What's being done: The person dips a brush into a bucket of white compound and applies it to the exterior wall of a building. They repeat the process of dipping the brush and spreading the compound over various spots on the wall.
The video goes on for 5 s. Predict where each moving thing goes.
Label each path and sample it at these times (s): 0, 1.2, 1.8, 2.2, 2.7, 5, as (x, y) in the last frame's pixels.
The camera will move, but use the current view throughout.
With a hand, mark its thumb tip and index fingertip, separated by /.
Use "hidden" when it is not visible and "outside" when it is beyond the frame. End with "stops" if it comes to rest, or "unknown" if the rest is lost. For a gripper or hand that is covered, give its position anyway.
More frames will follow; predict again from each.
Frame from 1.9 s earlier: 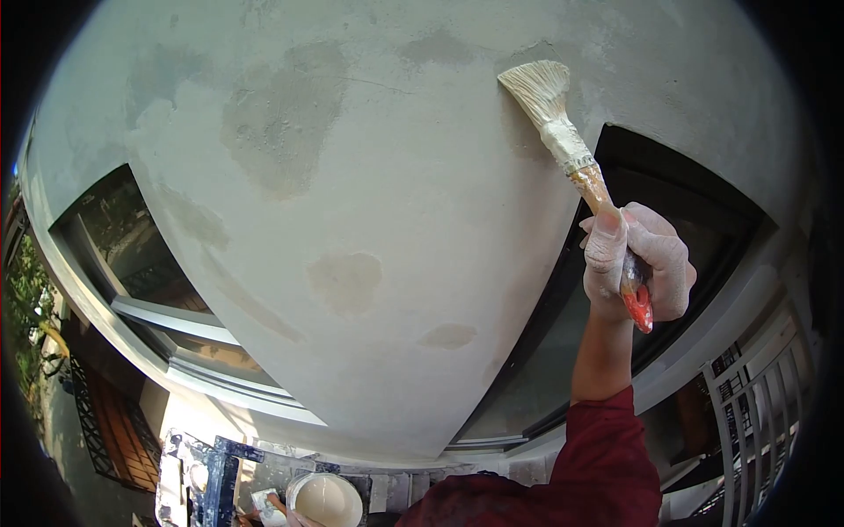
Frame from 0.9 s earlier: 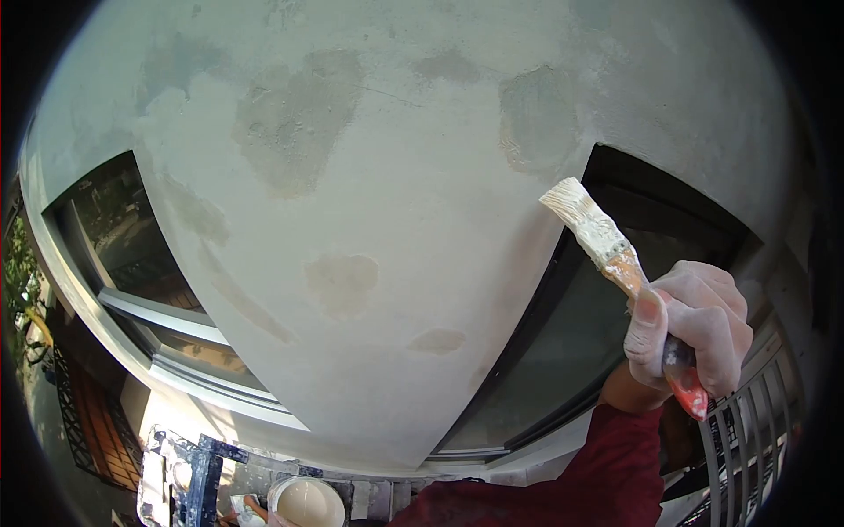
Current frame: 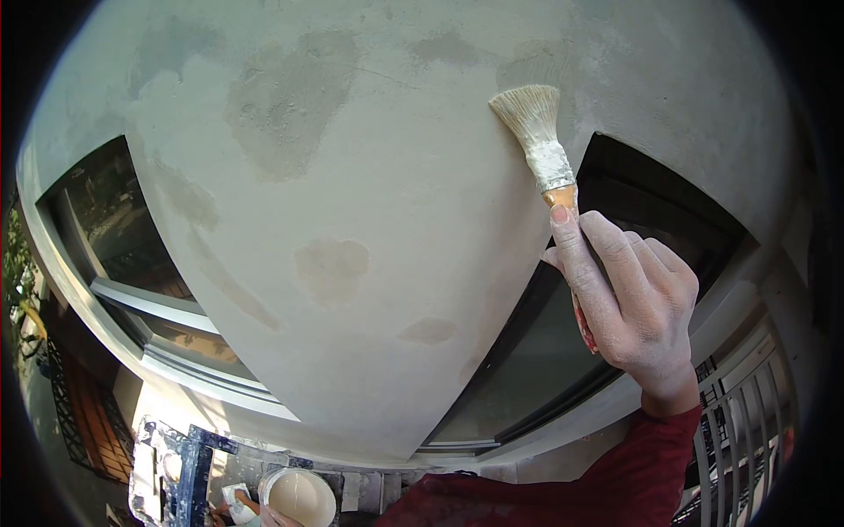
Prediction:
paintbrush with red-tipped wooden handle: (559, 195) (585, 128) (584, 201) (580, 222) (617, 255) (709, 204)
right hand: (574, 248)/(566, 211) (590, 190)/(592, 140) (592, 237)/(585, 202) (598, 266)/(592, 229) (610, 287)/(617, 252) (703, 253)/(710, 197)

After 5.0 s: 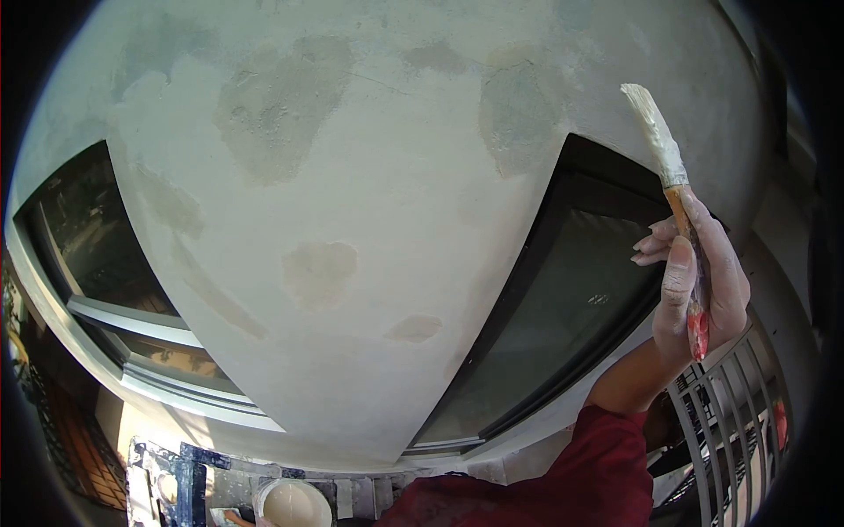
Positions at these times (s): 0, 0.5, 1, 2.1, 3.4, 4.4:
paintbrush with red-tipped wooden handle: (677, 195) (651, 175) (555, 154) (317, 514) (312, 515) (321, 498)
right hand: (673, 237)/(677, 189) (607, 231)/(626, 168) (575, 193)/(569, 146) (324, 521)/(321, 516) (312, 519)/(313, 514) (316, 489)/(321, 500)

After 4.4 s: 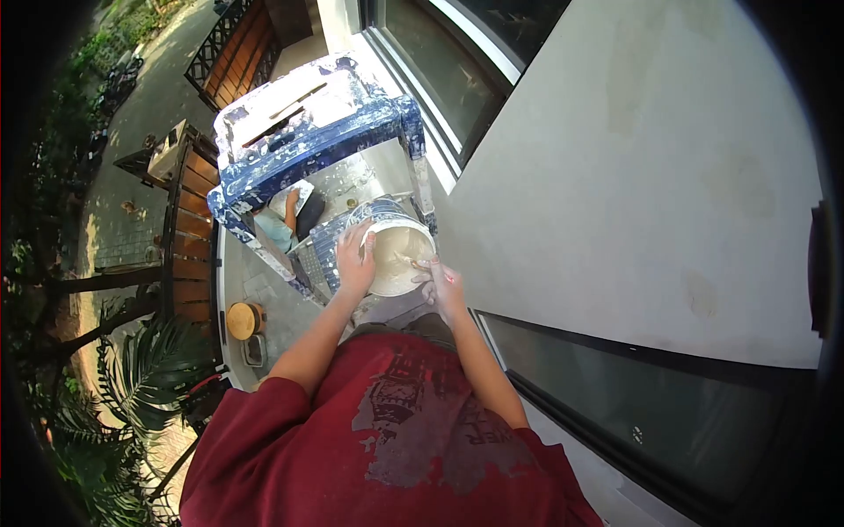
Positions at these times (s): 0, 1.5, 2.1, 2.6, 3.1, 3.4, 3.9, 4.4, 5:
paintbrush with red-tipped wooden handle: (422, 266) (409, 265) (415, 281) (411, 282) (418, 272) (421, 271) (425, 260) (466, 256) hidden
right hand: (431, 258)/(417, 268) (404, 270)/(408, 265) (426, 273)/(415, 282) (431, 275)/(416, 283) (440, 266)/(424, 274) (443, 266)/(426, 271) (448, 255)/(430, 260) (509, 270)/(473, 257) unknown

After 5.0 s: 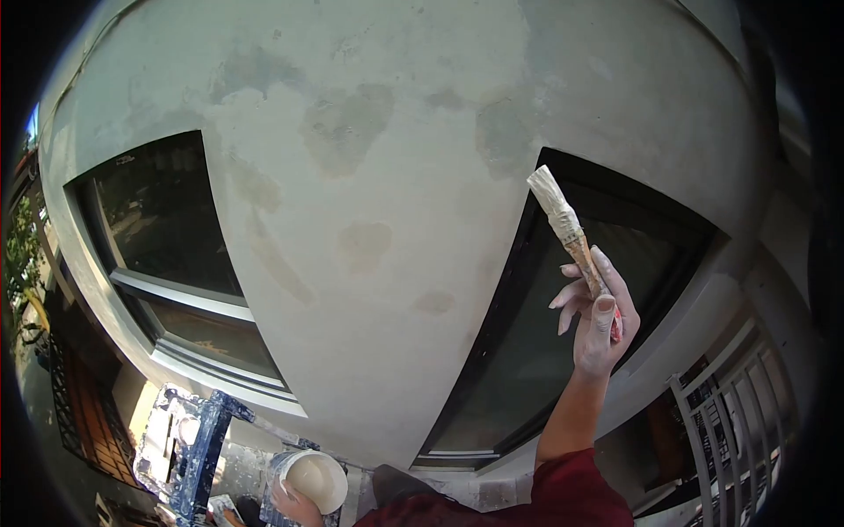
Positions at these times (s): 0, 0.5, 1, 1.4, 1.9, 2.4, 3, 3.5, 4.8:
paintbrush with red-tipped wooden handle: (575, 242) (533, 184) (503, 150) (513, 132) (485, 125) (505, 129) (516, 148) (470, 135) (471, 143)
right hand: (605, 302)/(590, 246) (556, 241)/(559, 202) (509, 203)/(511, 175) (537, 160)/(530, 133) (509, 149)/(499, 133) (520, 144)/(516, 132) (524, 157)/(524, 147) (480, 149)/(481, 138) (489, 151)/(488, 143)

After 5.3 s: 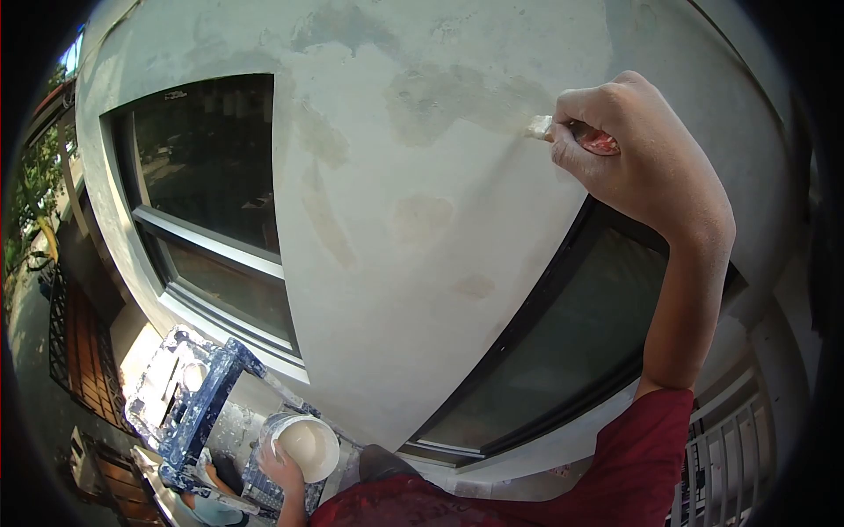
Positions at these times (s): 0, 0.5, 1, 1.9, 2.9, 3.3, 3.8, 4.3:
paintbrush with red-tipped wooden handle: (557, 130) (552, 86) (530, 88) (597, 159) (586, 212) (594, 186) (581, 223) (575, 231)
right hand: (566, 134)/(567, 125) (563, 105)/(578, 104) (548, 108)/(569, 108) (601, 168)/(592, 149) (594, 235)/(589, 211) (583, 223)/(591, 191) (572, 256)/(578, 225) (566, 267)/(573, 237)

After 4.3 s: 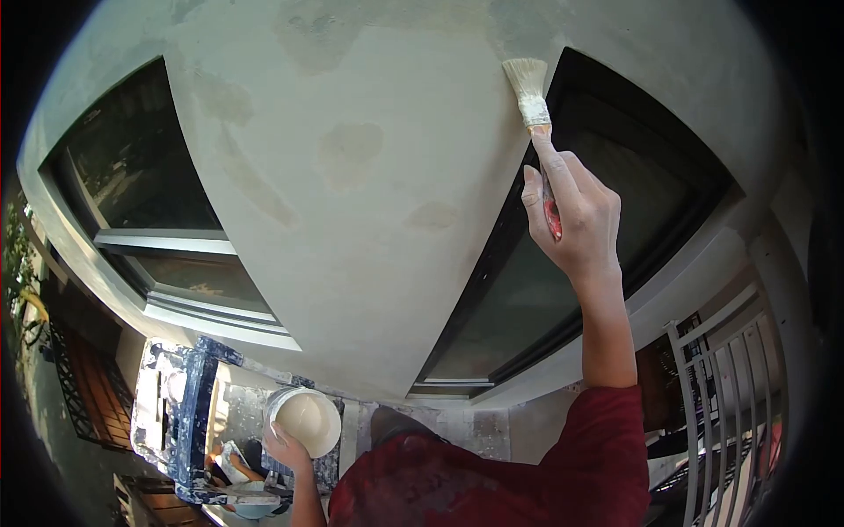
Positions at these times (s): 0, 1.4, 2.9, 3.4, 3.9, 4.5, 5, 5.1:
paintbrush with red-tipped wooden handle: (539, 130) (522, 249) (570, 85) (579, 89) (487, 248) (319, 422) (323, 433) (315, 428)
right hand: (535, 177)/(537, 137) (525, 274)/(529, 241) (572, 99)/(573, 91) (583, 92)/(590, 89) (497, 265)/(492, 254) (323, 428)/(319, 421) (328, 434)/(322, 431) (326, 433)/(324, 430)

